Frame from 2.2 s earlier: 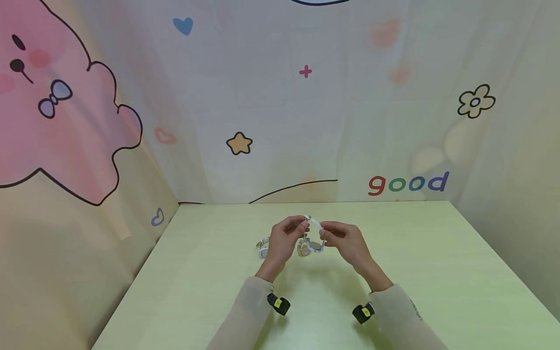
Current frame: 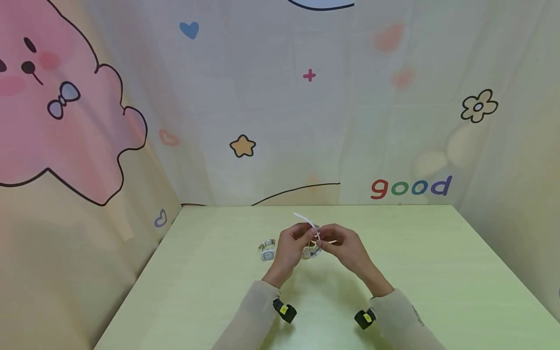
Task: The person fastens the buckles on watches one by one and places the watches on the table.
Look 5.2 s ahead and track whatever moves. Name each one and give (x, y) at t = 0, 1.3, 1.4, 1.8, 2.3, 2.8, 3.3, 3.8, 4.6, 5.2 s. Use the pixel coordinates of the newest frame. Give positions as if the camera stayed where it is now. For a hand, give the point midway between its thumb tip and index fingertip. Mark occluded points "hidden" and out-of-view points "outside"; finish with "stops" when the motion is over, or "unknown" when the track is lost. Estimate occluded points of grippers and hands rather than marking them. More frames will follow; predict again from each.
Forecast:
right hand: (317, 233) (323, 227) (324, 226) (325, 225) (326, 222) (325, 225) (324, 226) (324, 228) (321, 228) (319, 231)

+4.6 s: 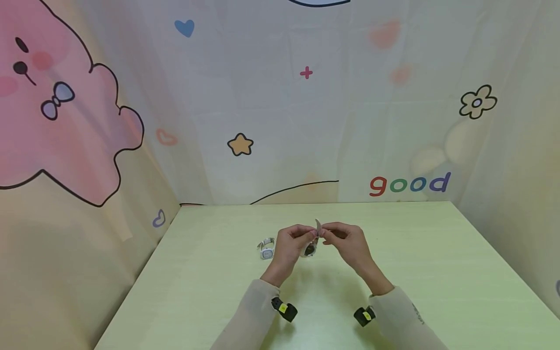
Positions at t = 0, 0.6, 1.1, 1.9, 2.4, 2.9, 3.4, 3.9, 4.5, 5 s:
right hand: (320, 227) (317, 230) (317, 230) (320, 225) (324, 222) (324, 221) (323, 217) (326, 215) (325, 223) (323, 219)

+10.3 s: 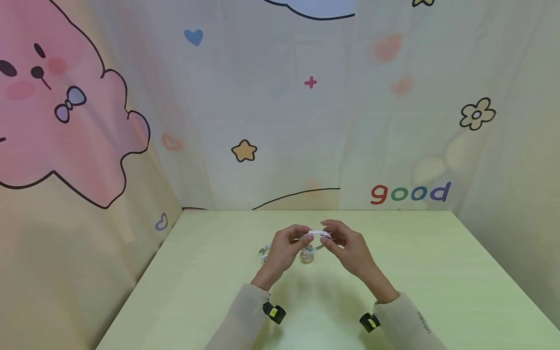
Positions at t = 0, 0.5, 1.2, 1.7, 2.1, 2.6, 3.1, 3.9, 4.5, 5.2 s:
white-strap wristwatch: (318, 240) (316, 242) (317, 245) (317, 244) (320, 243) (323, 242) (332, 238) (342, 237) (348, 239) (353, 242)
left hand: (314, 231) (315, 232) (316, 231) (314, 233) (316, 231) (318, 231) (325, 229) (335, 227) (341, 229) (345, 234)
right hand: (321, 230) (322, 229) (322, 231) (323, 232) (325, 230) (329, 230) (337, 225) (347, 224) (352, 225) (356, 230)

